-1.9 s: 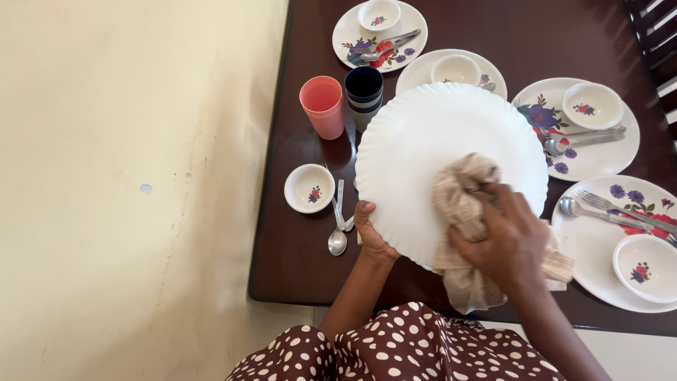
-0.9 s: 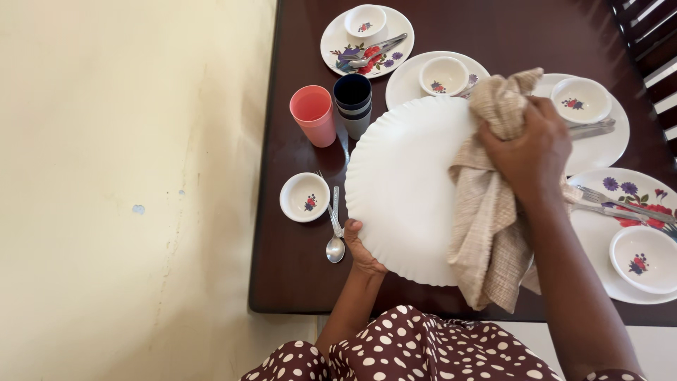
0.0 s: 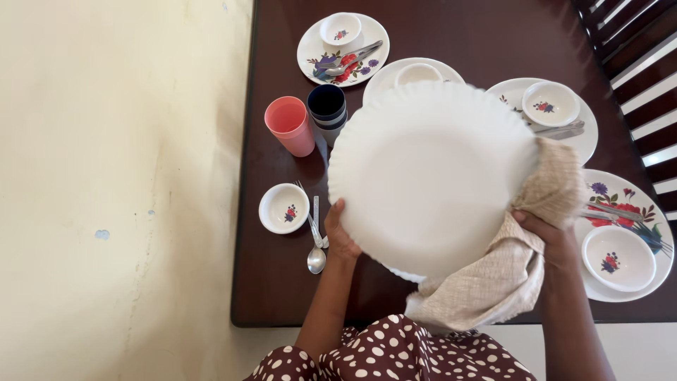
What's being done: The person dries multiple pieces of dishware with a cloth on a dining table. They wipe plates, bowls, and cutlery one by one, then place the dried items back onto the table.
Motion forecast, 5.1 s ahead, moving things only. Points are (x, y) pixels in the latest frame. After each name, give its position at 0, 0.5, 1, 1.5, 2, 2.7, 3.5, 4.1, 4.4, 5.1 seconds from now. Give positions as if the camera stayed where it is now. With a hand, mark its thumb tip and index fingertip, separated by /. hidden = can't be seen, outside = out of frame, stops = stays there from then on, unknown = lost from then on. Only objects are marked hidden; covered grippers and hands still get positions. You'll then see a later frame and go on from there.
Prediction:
white scalloped plate: (434, 180) (438, 185) (445, 177) (442, 188) (418, 197) (395, 200) (352, 171) (389, 175) (409, 169) (444, 134)
beige cloth: (510, 249) (493, 236) (409, 253) (411, 228) (452, 209) (461, 228) (458, 264) (457, 276) (480, 244) (480, 244)
floral plate with bowl and cutlery: (542, 122) (542, 122) (542, 122) (542, 122) (542, 122) (542, 122) (542, 122) (542, 122) (545, 111) (559, 82)
left hand: (342, 199)/(361, 181) (362, 186)/(398, 172) (341, 199)/(389, 190) (358, 218)/(390, 199) (354, 236)/(376, 200) (340, 235)/(360, 203) (290, 230)/(301, 195) (325, 225)/(336, 191) (351, 212)/(357, 178) (393, 172)/(400, 148)
right hand: (519, 215)/(525, 191) (458, 250)/(449, 238) (393, 275)/(404, 227) (386, 190)/(408, 151) (446, 147)/(460, 134) (465, 180)/(474, 169) (462, 218)/(477, 207) (469, 193)/(479, 192) (487, 170)/(492, 173) (495, 139)/(503, 140)

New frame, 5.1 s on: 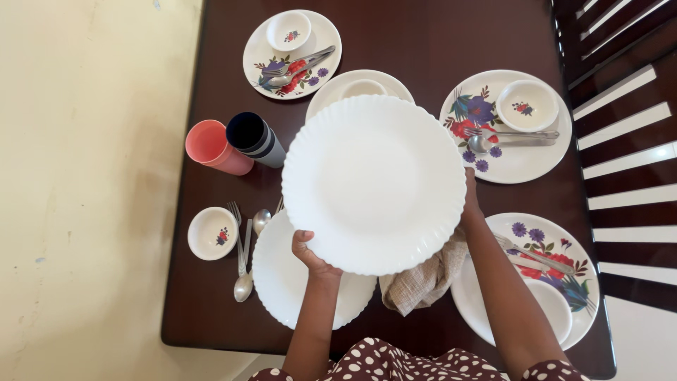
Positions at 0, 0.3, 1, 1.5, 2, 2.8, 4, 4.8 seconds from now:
white scalloped plate: (373, 185) (370, 170) (345, 167) (334, 231) (337, 234) (360, 194) (382, 152) (374, 150)
floral plate with bowl and cutlery: (506, 126) (510, 113) stops
floral plate with bowl and cutlery: (360, 89) (360, 89) (382, 91) (369, 117) (391, 97) (405, 62) (385, 57) (385, 57)
left hand: (311, 232)/(326, 198) (311, 218)/(324, 185) (286, 228)/(291, 194) (283, 287)/(288, 256) (289, 285)/(294, 260) (315, 234)/(321, 217) (324, 165)/(325, 163) (318, 160)/(313, 155)
right hand: (444, 174)/(455, 173) (446, 157)/(450, 154) (415, 171)/(415, 169) (405, 147)/(407, 150) (419, 130)/(422, 133) (423, 98)/(426, 101) (432, 124)/(429, 127) (425, 129)/(426, 129)

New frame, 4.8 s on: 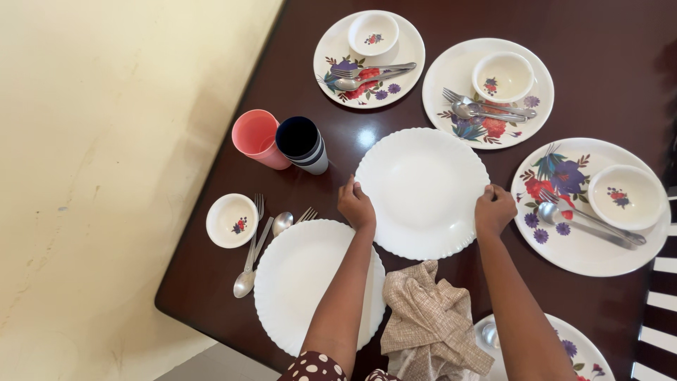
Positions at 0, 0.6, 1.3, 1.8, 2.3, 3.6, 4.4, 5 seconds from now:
beige cloth: (428, 321) (428, 321) (428, 321) (440, 322) (424, 330) (341, 331) (385, 314) (334, 340)
steel fork: (255, 230) (255, 230) (255, 230) (261, 237) (239, 261) (312, 345) (310, 309) (340, 291)
left hand: (356, 184)/(353, 176) (364, 192)/(346, 182) (231, 265)/(223, 262) (237, 271)/(234, 270) (208, 304)/(208, 301) outside/(286, 372) (277, 369)/(280, 357) (285, 364)/(290, 357)
right hand: (489, 188)/(489, 187) (480, 194)/(501, 186) (398, 290)/(428, 271) (431, 315)/(445, 308) (423, 343)/(423, 330) (324, 314)/(343, 294) (396, 300)/(417, 272) (319, 328)/(332, 306)

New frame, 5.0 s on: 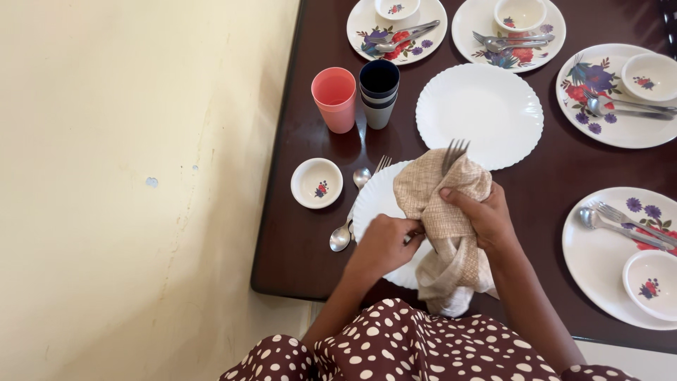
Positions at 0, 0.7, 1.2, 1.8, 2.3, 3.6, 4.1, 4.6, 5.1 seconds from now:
beige cloth: (447, 222) (430, 238) (434, 241) (446, 244) (485, 252) (513, 227) (514, 224) (497, 214) (471, 204)
steel fork: (442, 180) (407, 186) (405, 184) (410, 183) (427, 153) (476, 120) (479, 109) stops
steel spoon: (347, 228) (347, 228) (347, 228) (347, 228) (347, 228) (347, 228) (347, 228) (347, 228) (309, 213)
left hand: (421, 234)/(422, 229) (403, 160)/(399, 159) (394, 149)/(389, 150) (382, 138)/(378, 142) (388, 140)/(384, 139) (473, 136)/(465, 133) (391, 164)/(391, 161) (328, 220)/(317, 216) (295, 233)/(292, 229)
right hand: (445, 193)/(446, 181) (413, 221)/(419, 193) (422, 226)/(429, 199) (437, 226)/(446, 201) (488, 220)/(491, 208) (506, 201)/(499, 200) (503, 199)/(497, 195) (493, 190)/(493, 183) (467, 178)/(482, 163)

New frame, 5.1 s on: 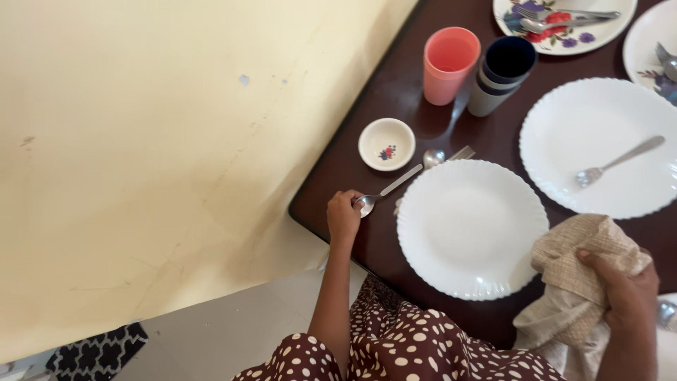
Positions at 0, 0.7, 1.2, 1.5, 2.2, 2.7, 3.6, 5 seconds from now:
beige cloth: (573, 284) (502, 247) (523, 285) (557, 323) (611, 355) outside outside outside
steel spoon: (387, 190) (466, 156) (668, 243) (641, 245) outside outside outside outside
left hand: (362, 201)/(361, 196) (446, 202)/(443, 187) (529, 270)/(549, 244) (597, 260)/(607, 238) outside outside outside outside
right hand: (586, 254)/(612, 247) (535, 228)/(548, 205) (550, 258)/(565, 249) (575, 278)/(608, 277) (662, 320)/outside outside outside outside

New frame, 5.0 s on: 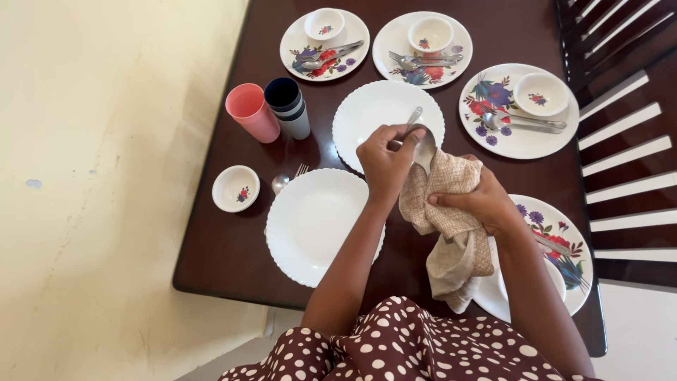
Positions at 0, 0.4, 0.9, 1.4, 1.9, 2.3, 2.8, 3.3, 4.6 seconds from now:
beige cloth: (446, 220) (442, 226) (445, 236) (441, 233) (441, 231) (439, 233) (445, 232) (446, 235) (411, 249)
steel spoon: (425, 164) (417, 165) (385, 143) (379, 126) (387, 132) (394, 130) (393, 123) (385, 131) (385, 131)
left hand: (421, 131)/(417, 129) (404, 122)/(399, 122) (353, 108)/(348, 112) (363, 140)/(354, 136) (373, 146)/(365, 143) (374, 141)/(370, 145) (386, 135)/(375, 132) (431, 265)/(447, 263) (265, 247)/(260, 239)
right hand: (434, 199)/(443, 168) (432, 210)/(438, 179) (433, 222)/(439, 192) (432, 213)/(442, 190) (430, 213)/(437, 190) (428, 214)/(433, 194) (432, 210)/(435, 200) (434, 212)/(435, 203) (396, 233)/(403, 221)

